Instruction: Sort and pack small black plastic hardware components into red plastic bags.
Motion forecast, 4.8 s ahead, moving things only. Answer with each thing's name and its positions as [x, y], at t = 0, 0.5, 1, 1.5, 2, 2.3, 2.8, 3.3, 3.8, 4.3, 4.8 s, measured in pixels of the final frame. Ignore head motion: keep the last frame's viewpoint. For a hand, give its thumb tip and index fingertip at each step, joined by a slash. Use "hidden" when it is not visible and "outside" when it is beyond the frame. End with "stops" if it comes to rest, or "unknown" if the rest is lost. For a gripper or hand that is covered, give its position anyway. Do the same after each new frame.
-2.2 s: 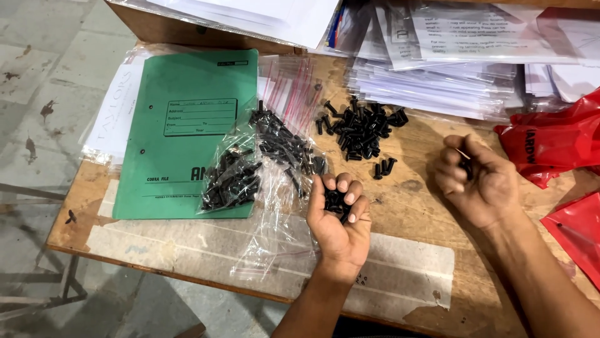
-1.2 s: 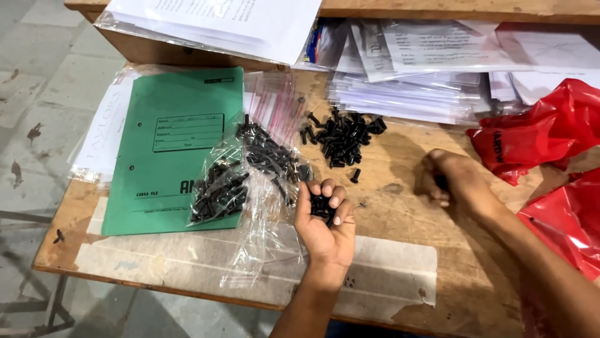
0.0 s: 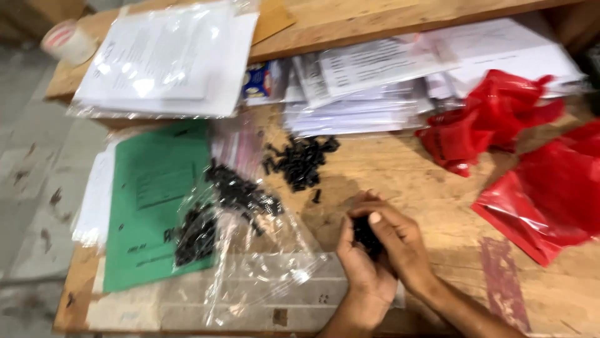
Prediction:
handful of black screws: [367, 235] [457, 254] [555, 276] [579, 297] [559, 293] [554, 293] [568, 314] [537, 308] [527, 291] [512, 265] [494, 237]
red plastic hardware bag: [532, 208] [532, 208] [559, 195] [541, 197] [414, 197] [436, 203] [434, 231] [436, 228] [453, 233] [452, 226] [482, 238]
left hand: [346, 213]/[363, 199] [503, 229]/[525, 227] outside [596, 204]/outside [466, 188]/[470, 160] [475, 217]/[459, 199] [487, 263]/[491, 250] [506, 266]/[513, 252] [536, 271]/[539, 258] [532, 259]/[537, 242] [501, 226]/[504, 215]
right hand: [378, 215]/[359, 213] [488, 233]/[463, 217] [580, 255]/[555, 241] outside/[575, 260] [581, 271]/[552, 252] [576, 272]/[542, 252] [589, 290]/[539, 267] [558, 285]/[513, 268] [534, 265]/[512, 258] [518, 246]/[496, 235] [542, 208]/[487, 203]

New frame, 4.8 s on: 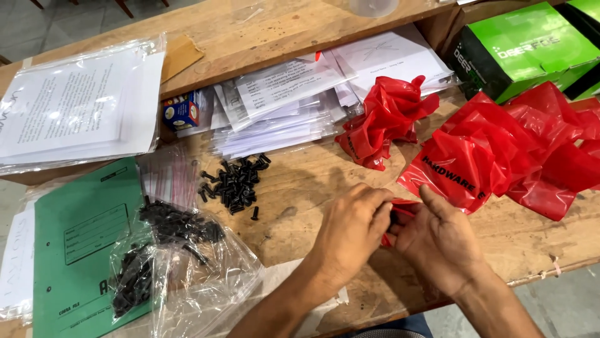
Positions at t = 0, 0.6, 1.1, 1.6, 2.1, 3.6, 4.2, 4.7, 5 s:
red plastic hardware bag: [396, 221] [377, 218] [373, 214] [348, 188] [352, 142] [341, 137] stops
clear zip bag of black screws: [180, 268] [180, 268] [180, 268] [180, 268] [180, 268] [180, 268] [156, 250] [149, 250] [154, 248]
left hand: [389, 207]/[391, 197] [363, 205]/[363, 189] [358, 229]/[347, 198] [335, 189]/[335, 188] [338, 158]/[317, 142] [356, 296]/[353, 278] [240, 239]/[231, 221] [241, 214]/[230, 191] [239, 220]/[230, 200]
right hand: [424, 185]/[385, 189] [392, 206]/[390, 184] [393, 186]/[380, 169] [365, 190]/[357, 196] [365, 167]/[372, 167] [359, 188]/[367, 182] [244, 217]/[223, 189] [258, 210]/[252, 198] [261, 212]/[248, 197]

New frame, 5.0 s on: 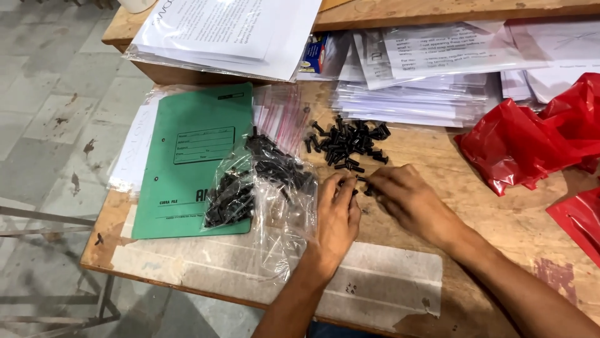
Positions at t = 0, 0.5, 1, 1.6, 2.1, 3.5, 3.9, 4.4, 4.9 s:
handful of black screws: [368, 188] [400, 180] [424, 174] [422, 186] [392, 192] [365, 293] [319, 225] [312, 216] [311, 219]
left hand: [352, 199]/[352, 175] [360, 205]/[364, 190] [362, 207]/[364, 195] [419, 188]/[420, 173] [358, 177]/[378, 159] [349, 259]/[367, 255] [298, 193]/[318, 201] [278, 192]/[304, 175] [277, 196]/[305, 178]
right hand: [379, 199]/[371, 179] [394, 198]/[381, 186] [445, 157]/[427, 160] [463, 148]/[402, 157] [438, 181]/[392, 159] [367, 229]/[359, 186] [323, 289]/[313, 275] [374, 181]/[374, 166] [360, 175]/[359, 160]

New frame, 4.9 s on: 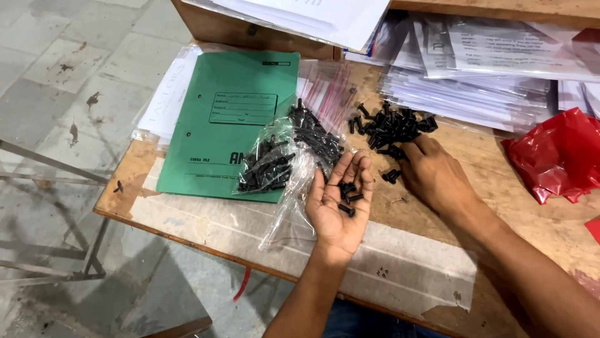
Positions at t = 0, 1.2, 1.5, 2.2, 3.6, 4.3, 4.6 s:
handful of black screws: [348, 197] [347, 198] [347, 198] [382, 211] [377, 202] [391, 202] [391, 201]
small bunch of black screws: hidden [378, 183] [395, 186] [454, 202] [450, 199] [469, 198] [474, 191]
left hand: [316, 169]/[349, 155] [314, 172]/[347, 158] [312, 172]/[347, 158] [376, 173]/[396, 174] [379, 169]/[397, 169] [333, 169]/[403, 149] [335, 170]/[402, 150]
right hand: [402, 163]/[403, 147] [389, 188]/[395, 180] [400, 195]/[411, 189] [463, 209]/[443, 214] [453, 198]/[440, 194] [514, 168]/[453, 173] [561, 164]/[454, 163]

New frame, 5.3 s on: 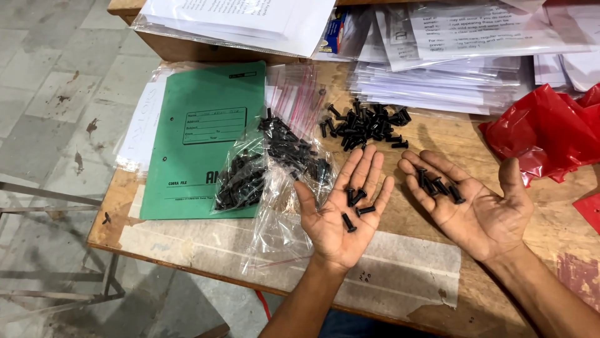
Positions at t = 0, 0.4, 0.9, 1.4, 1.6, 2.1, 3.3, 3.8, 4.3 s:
handful of black screws: [355, 207] [355, 207] [356, 209] [348, 209] [325, 208] [317, 203] stops
small bunch of black screws: [437, 185] [438, 186] [441, 187] [369, 190] hidden hidden hidden hidden hidden
small bunch of black screws: hidden hidden hidden hidden hidden [389, 151] hidden [362, 154] [360, 157]
left hand: [292, 183]/[362, 150] [292, 184]/[361, 150] [292, 186]/[363, 151] [300, 187]/[350, 162] [299, 185]/[320, 169] [295, 181]/[314, 175] stops
right hand: [522, 154]/[421, 157] [522, 154]/[422, 156] [528, 160]/[424, 156] [391, 169]/[363, 173] [330, 183]/[310, 188] [385, 157]/[390, 138] [355, 161]/[368, 154] [370, 169]/[356, 154] [361, 171]/[379, 164]

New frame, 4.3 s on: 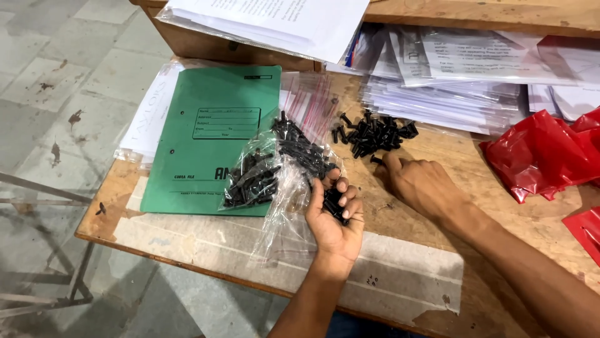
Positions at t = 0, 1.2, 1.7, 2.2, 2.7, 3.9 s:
handful of black screws: [334, 202] [340, 204] [365, 221] [436, 248] [450, 245] [326, 216]
small bunch of black screws: [379, 161] [527, 208] [502, 209] [500, 204] [513, 209] hidden
left hand: [314, 179]/[334, 174] [320, 179]/[341, 172] [344, 194]/[365, 189] [411, 219]/[438, 195] [430, 217]/[457, 190] [312, 190]/[321, 200]
right hand: [379, 175]/[396, 170] [541, 185]/[510, 174] [516, 182]/[483, 169] [570, 177]/[479, 165] [593, 183]/[491, 165] [388, 155]/[396, 139]

